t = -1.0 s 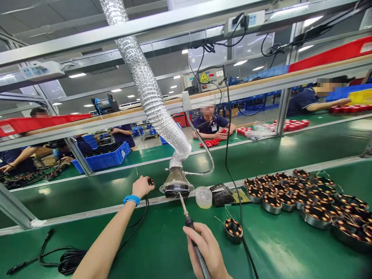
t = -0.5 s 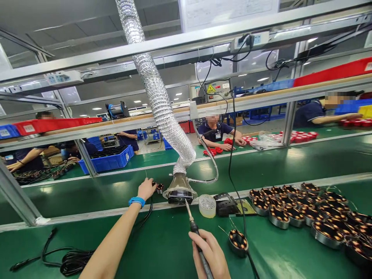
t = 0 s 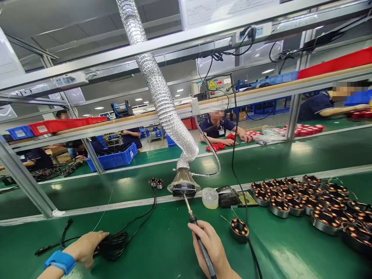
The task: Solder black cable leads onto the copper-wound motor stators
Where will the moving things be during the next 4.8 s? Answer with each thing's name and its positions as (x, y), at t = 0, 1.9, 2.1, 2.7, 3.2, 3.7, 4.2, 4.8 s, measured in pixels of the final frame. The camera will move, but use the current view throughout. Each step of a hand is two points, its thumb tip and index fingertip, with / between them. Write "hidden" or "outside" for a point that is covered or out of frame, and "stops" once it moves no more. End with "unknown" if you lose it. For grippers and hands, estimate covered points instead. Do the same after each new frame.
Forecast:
soldering iron: (198, 235) (246, 246) (273, 250) (233, 233) (195, 237) (198, 236) (196, 240) (197, 241)
bundled black cable: (110, 245) (97, 190) stops
bundled black cable: hidden hidden (150, 256) (90, 278) outside stops
copper-wound stator: (239, 229) (239, 229) (239, 229) (210, 233) (188, 237) (190, 235) (188, 238) (188, 238)
right hand: (199, 234)/(190, 224) (234, 232)/(224, 221) (255, 230)/(245, 219) (232, 236)/(221, 224) (193, 245)/(185, 236) (191, 245)/(188, 230) stops

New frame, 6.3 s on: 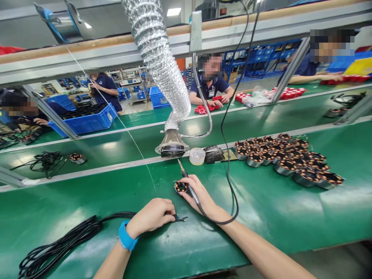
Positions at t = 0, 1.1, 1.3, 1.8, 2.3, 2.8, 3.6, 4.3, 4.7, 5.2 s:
soldering iron: (191, 188) (185, 184) (184, 187) (182, 192) (181, 193) (179, 194) (197, 196) (200, 195) (190, 192) (177, 190)
bundled black cable: (76, 236) (93, 237) (92, 238) (92, 238) (89, 240) stops
copper-wound stator: (181, 187) (173, 192) stops
thin solder wire: (144, 159) (144, 159) (144, 159) (144, 159) (144, 156) (139, 158) (134, 158) (134, 157) (134, 157) (139, 158)
left hand: (177, 219)/(175, 221) (171, 188)/(171, 197) (170, 187)/(169, 194) (177, 197)/(174, 203) (172, 196)/(171, 202) (168, 191)/(169, 195) (166, 187)/(166, 191) (165, 187)/(166, 191) (165, 187)/(166, 191) (169, 188)/(169, 194)
right hand: (183, 192)/(181, 183) (177, 188)/(173, 180) (176, 190)/(173, 183) (175, 193)/(170, 188) (176, 193)/(169, 189) (175, 191)/(168, 186) (184, 190)/(180, 196) (187, 187)/(182, 193) (181, 187)/(176, 187) (174, 189)/(165, 181)

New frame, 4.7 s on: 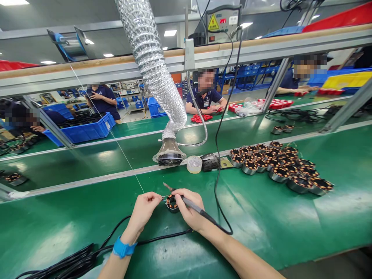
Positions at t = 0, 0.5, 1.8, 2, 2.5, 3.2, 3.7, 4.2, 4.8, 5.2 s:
soldering iron: (187, 201) (174, 199) (195, 207) (196, 204) (196, 203) (198, 203) (196, 203) (180, 201) (174, 205) (175, 206)
left hand: (162, 196)/(162, 201) (166, 198)/(166, 204) (164, 200)/(161, 206) (165, 199)/(162, 205) (165, 199)/(162, 205) (164, 200)/(162, 205) (164, 200)/(162, 205) (165, 198)/(162, 205) (166, 203)/(166, 206) (167, 204)/(164, 208)
right hand: (178, 196)/(173, 196) (170, 199)/(162, 191) (183, 200)/(178, 209) (184, 197)/(180, 205) (184, 197)/(180, 205) (186, 195)/(181, 202) (184, 195)/(179, 200) (174, 197)/(169, 191) (172, 203)/(161, 194) (172, 204)/(162, 197)

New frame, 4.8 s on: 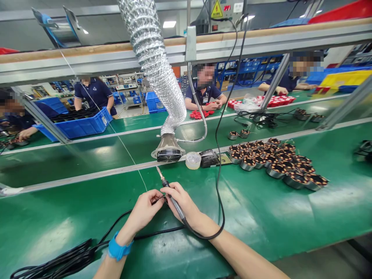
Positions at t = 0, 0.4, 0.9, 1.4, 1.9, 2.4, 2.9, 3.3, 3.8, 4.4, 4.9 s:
soldering iron: (173, 200) (175, 202) (176, 200) (177, 197) (198, 205) (196, 204) (199, 202) (200, 202) (198, 202) stops
right hand: (171, 198)/(160, 190) (171, 200)/(162, 193) (171, 200)/(164, 192) (171, 196)/(166, 189) (188, 199)/(182, 205) (184, 198)/(179, 205) (188, 195)/(182, 201) (187, 196)/(181, 201) (186, 196)/(181, 201) stops

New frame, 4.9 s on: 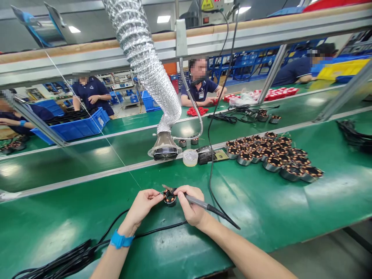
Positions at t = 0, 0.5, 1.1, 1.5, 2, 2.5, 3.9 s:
soldering iron: (192, 199) (178, 199) (169, 197) (168, 201) (184, 192) (192, 194) (183, 181)
bundled black cable: (76, 257) (75, 258) (119, 222) (169, 231) (151, 204) (142, 209) (142, 209)
copper-wound stator: (169, 198) (166, 197) (163, 199) (162, 191) (161, 182) stops
copper-wound stator: (183, 143) (183, 143) hidden hidden hidden hidden (151, 146)
left hand: (166, 196)/(163, 199) (161, 191)/(158, 200) (164, 197)/(162, 207) (160, 192)/(159, 196) (154, 180)/(154, 182) (147, 165)/(144, 165) (154, 150)/(154, 145)
right hand: (180, 193)/(175, 197) (171, 194)/(166, 191) (167, 199)/(159, 187) (166, 206)/(160, 191) (180, 193)/(176, 182) (187, 190)/(184, 180) (179, 182)/(176, 177)

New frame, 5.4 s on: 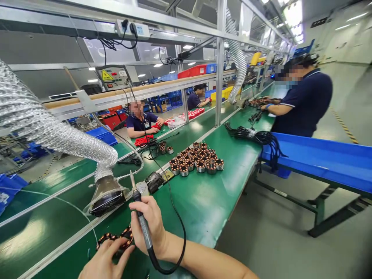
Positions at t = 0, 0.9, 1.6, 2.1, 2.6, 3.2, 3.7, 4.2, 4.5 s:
soldering iron: (142, 219) (155, 208) (138, 219) (136, 227) (134, 236) (135, 234) (133, 237) (135, 233) (136, 232)
copper-wound stator: (108, 241) hidden hidden hidden (129, 242) (126, 243) (125, 242) (127, 240) (126, 238)
copper-wound stator: (126, 235) (139, 203) (151, 198) stops
left hand: (132, 251)/(128, 244) (114, 278)/(121, 276) unknown
right hand: (137, 216)/(131, 206) (153, 206)/(143, 199) (140, 228)/(128, 215) unknown

